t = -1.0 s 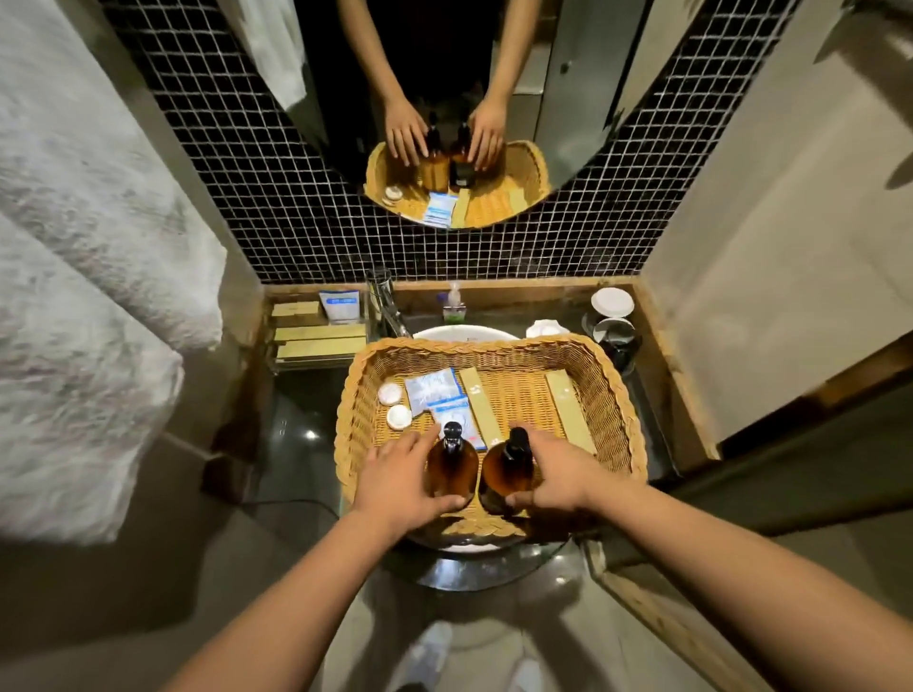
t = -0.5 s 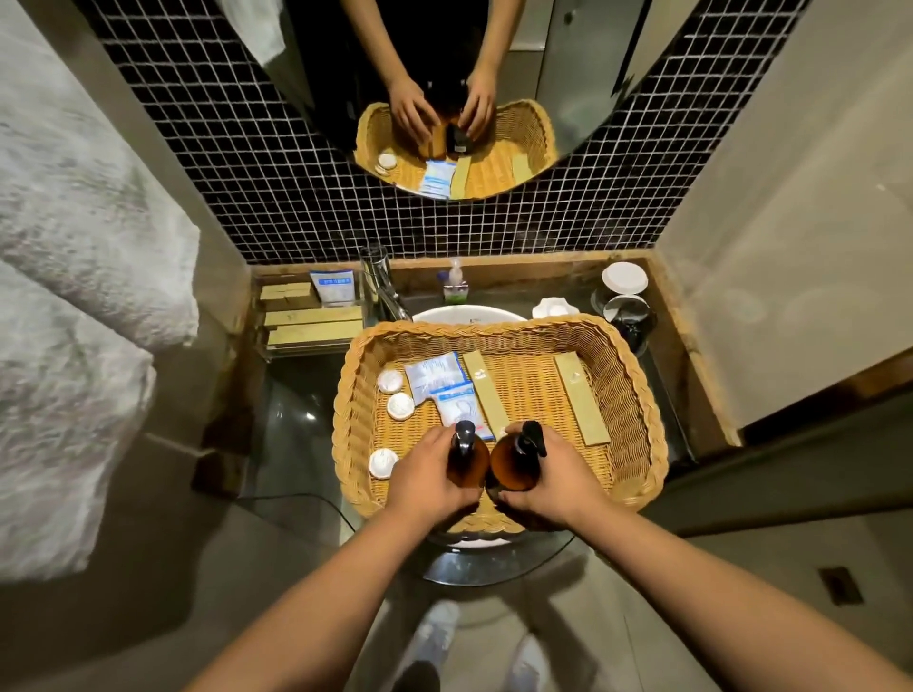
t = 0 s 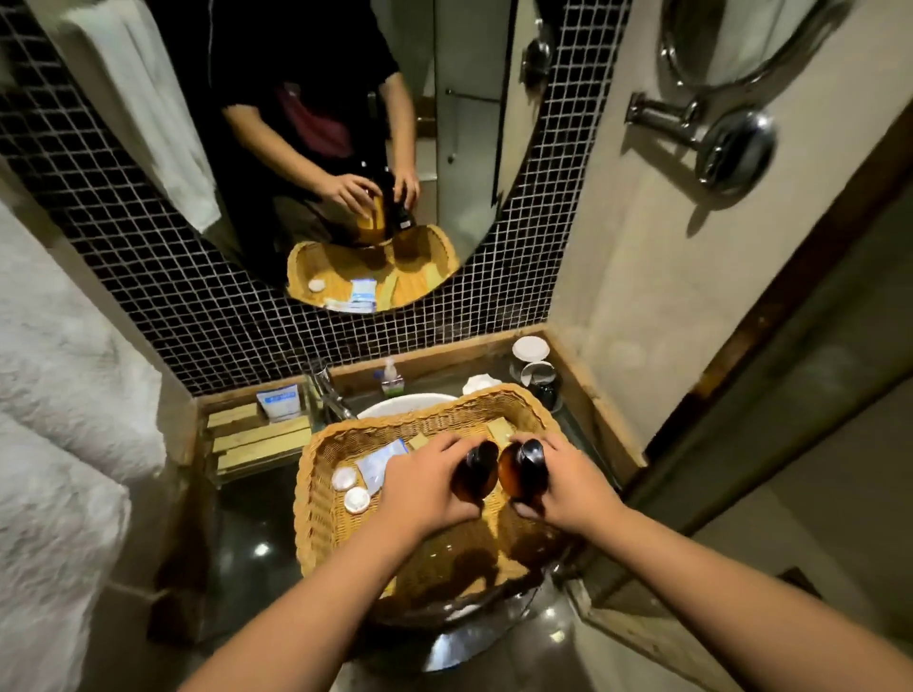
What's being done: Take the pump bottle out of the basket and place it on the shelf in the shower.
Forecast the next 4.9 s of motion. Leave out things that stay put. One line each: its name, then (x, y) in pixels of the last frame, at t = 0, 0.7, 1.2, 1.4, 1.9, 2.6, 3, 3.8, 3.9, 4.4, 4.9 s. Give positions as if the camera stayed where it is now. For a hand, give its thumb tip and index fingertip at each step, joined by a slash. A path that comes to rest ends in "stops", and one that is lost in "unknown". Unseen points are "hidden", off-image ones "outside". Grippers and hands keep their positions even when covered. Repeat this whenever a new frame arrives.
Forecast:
amber pump bottle with yellow label: (475, 472) outside outside outside outside (848, 186) (839, 148) (768, 161) (764, 163) (764, 164) (753, 174)
amber pump bottle with black label: (522, 471) outside outside outside outside (888, 178) (857, 136) (802, 154) (798, 157) (783, 165) (794, 161)
left hand: (481, 510)/(485, 437) outside outside outside outside (839, 212)/(858, 153) (830, 168)/(844, 113) (771, 180)/(762, 136) (768, 182)/(756, 136) (759, 184)/(765, 129) (750, 209)/(767, 151)
right hand: (510, 506)/(512, 433) outside outside outside outside (876, 204)/(890, 150) (850, 159)/(858, 107) (798, 172)/(794, 132) (794, 175)/(789, 138) (783, 181)/(773, 142) (785, 190)/(803, 133)

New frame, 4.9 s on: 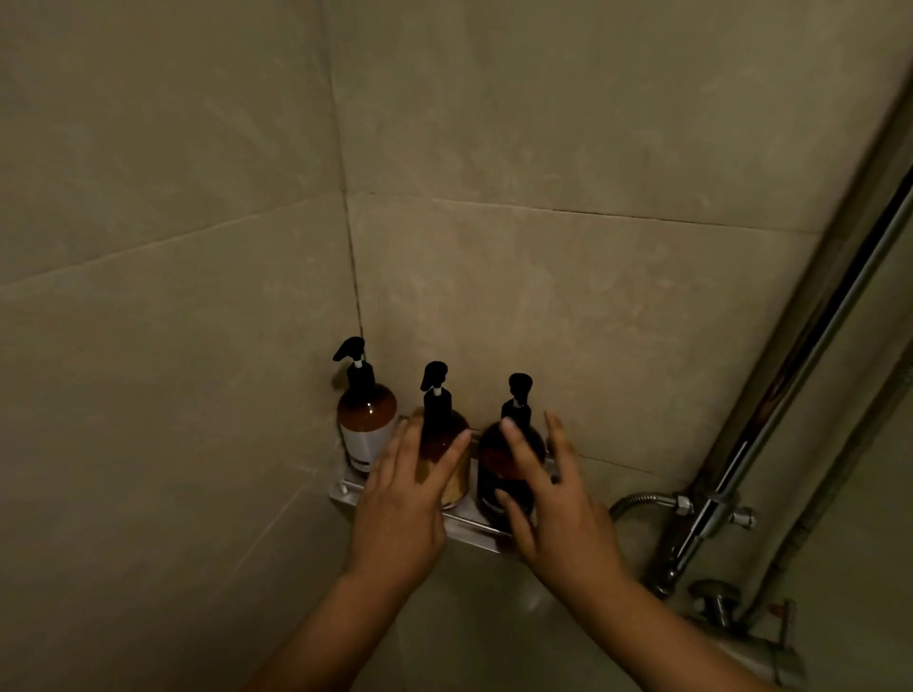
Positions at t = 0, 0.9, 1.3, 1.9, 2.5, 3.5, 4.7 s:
amber pump bottle with yellow label: (442, 451) (422, 437) (429, 428) (429, 428) (428, 426) (423, 424) (422, 436)
amber pump bottle with black label: (509, 462) (480, 449) (484, 443) (484, 442) (483, 439) (478, 439) (478, 449)
left hand: (443, 504)/(459, 426) (427, 483)/(435, 414) (436, 467)/(442, 404) (438, 461)/(443, 406) (438, 452)/(446, 398) (438, 451)/(444, 398) (408, 479)/(395, 413)
right hand: (497, 502)/(517, 422) (469, 489)/(460, 422) (474, 486)/(467, 418) (469, 480)/(465, 419) (463, 473)/(465, 409) (459, 468)/(460, 409) (475, 496)/(476, 424)

